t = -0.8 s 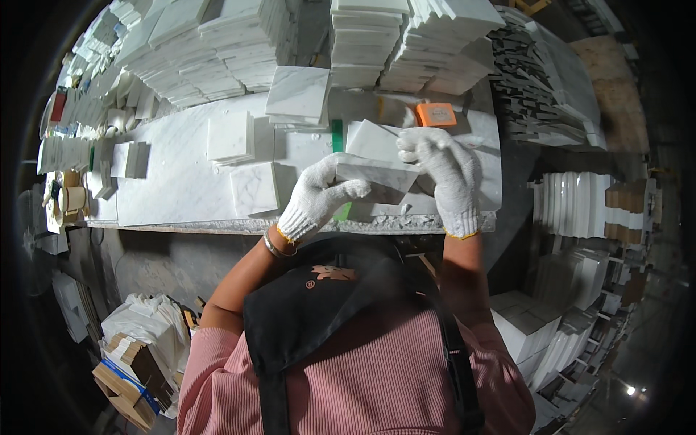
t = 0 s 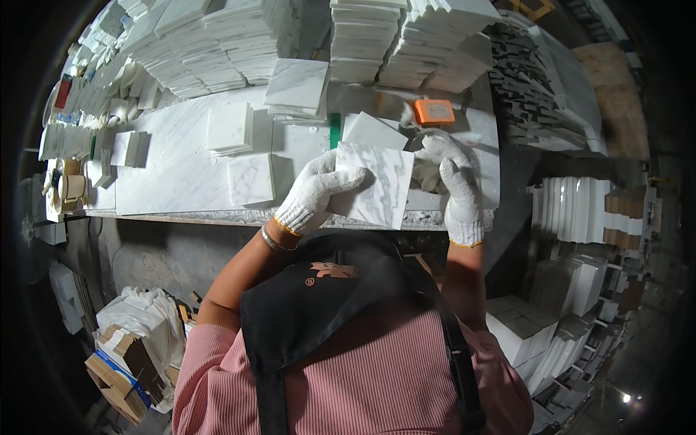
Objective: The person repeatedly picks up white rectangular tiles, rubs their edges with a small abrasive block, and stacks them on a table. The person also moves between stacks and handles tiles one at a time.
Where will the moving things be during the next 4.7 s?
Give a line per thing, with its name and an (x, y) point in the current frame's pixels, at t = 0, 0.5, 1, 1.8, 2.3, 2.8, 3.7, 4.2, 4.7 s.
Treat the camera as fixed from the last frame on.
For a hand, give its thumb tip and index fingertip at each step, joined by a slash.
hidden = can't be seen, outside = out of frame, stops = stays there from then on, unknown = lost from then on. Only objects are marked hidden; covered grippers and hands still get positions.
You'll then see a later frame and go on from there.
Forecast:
white marble tile with gray veins: (372, 185) (372, 189) (363, 174) (367, 170) (372, 172) (397, 155) (362, 192) (360, 191) (366, 184)
thin metal putty blade: hidden hidden (453, 185) (453, 185) hidden hidden (410, 168) (403, 165) hidden
left hand: (360, 171)/(366, 159) (356, 171)/(366, 157) (344, 161)/(350, 149) (318, 140)/(351, 141) (317, 141)/(351, 142) (347, 198)/(357, 180) (349, 176)/(354, 168) (346, 172)/(352, 168) (350, 170)/(351, 161)
right hand: (441, 163)/(429, 144) (412, 134)/(411, 106) (398, 165)/(395, 147) (402, 163)/(392, 152) (404, 167)/(400, 156) (418, 178)/(423, 156) (424, 162)/(407, 162) (415, 161)/(404, 156) (453, 176)/(441, 172)

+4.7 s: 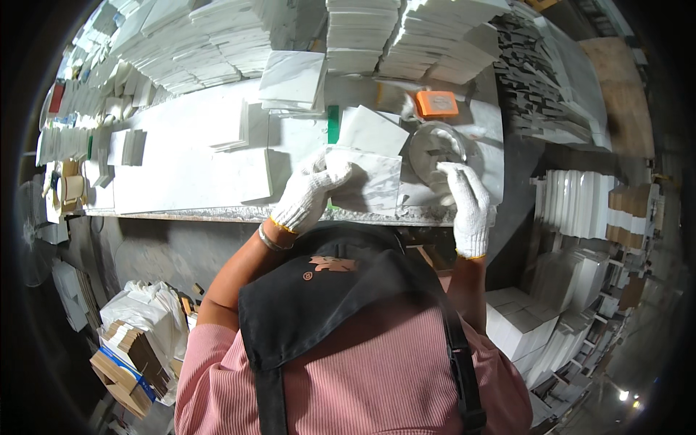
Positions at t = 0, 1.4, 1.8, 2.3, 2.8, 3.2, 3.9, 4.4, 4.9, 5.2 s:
white marble tile with gray veins: (364, 182) (378, 155) (374, 157) (353, 171) (367, 167) (380, 162) (381, 160) (393, 162) (408, 163) (415, 163)
thin metal putty blade: hidden (456, 170) (452, 168) (458, 176) (458, 176) (464, 174) (445, 167) (469, 161) (472, 165) (479, 169)
left hand: (347, 167)/(349, 157) (376, 143)/(377, 133) (372, 149)/(374, 139) (351, 161)/(348, 149) (367, 155)/(363, 145) (381, 152)/(382, 140) (381, 148)/(382, 146) (394, 150)/(392, 136) (411, 152)/(406, 147) (417, 151)/(414, 144)
right hand: (456, 174)/(443, 169) (461, 176)/(455, 166) (466, 184)/(464, 171) (454, 131)/(449, 129) (474, 159)/(480, 140) (467, 181)/(467, 178) (452, 177)/(450, 171) (484, 181)/(480, 171) (485, 190)/(485, 173) (490, 192)/(493, 177)

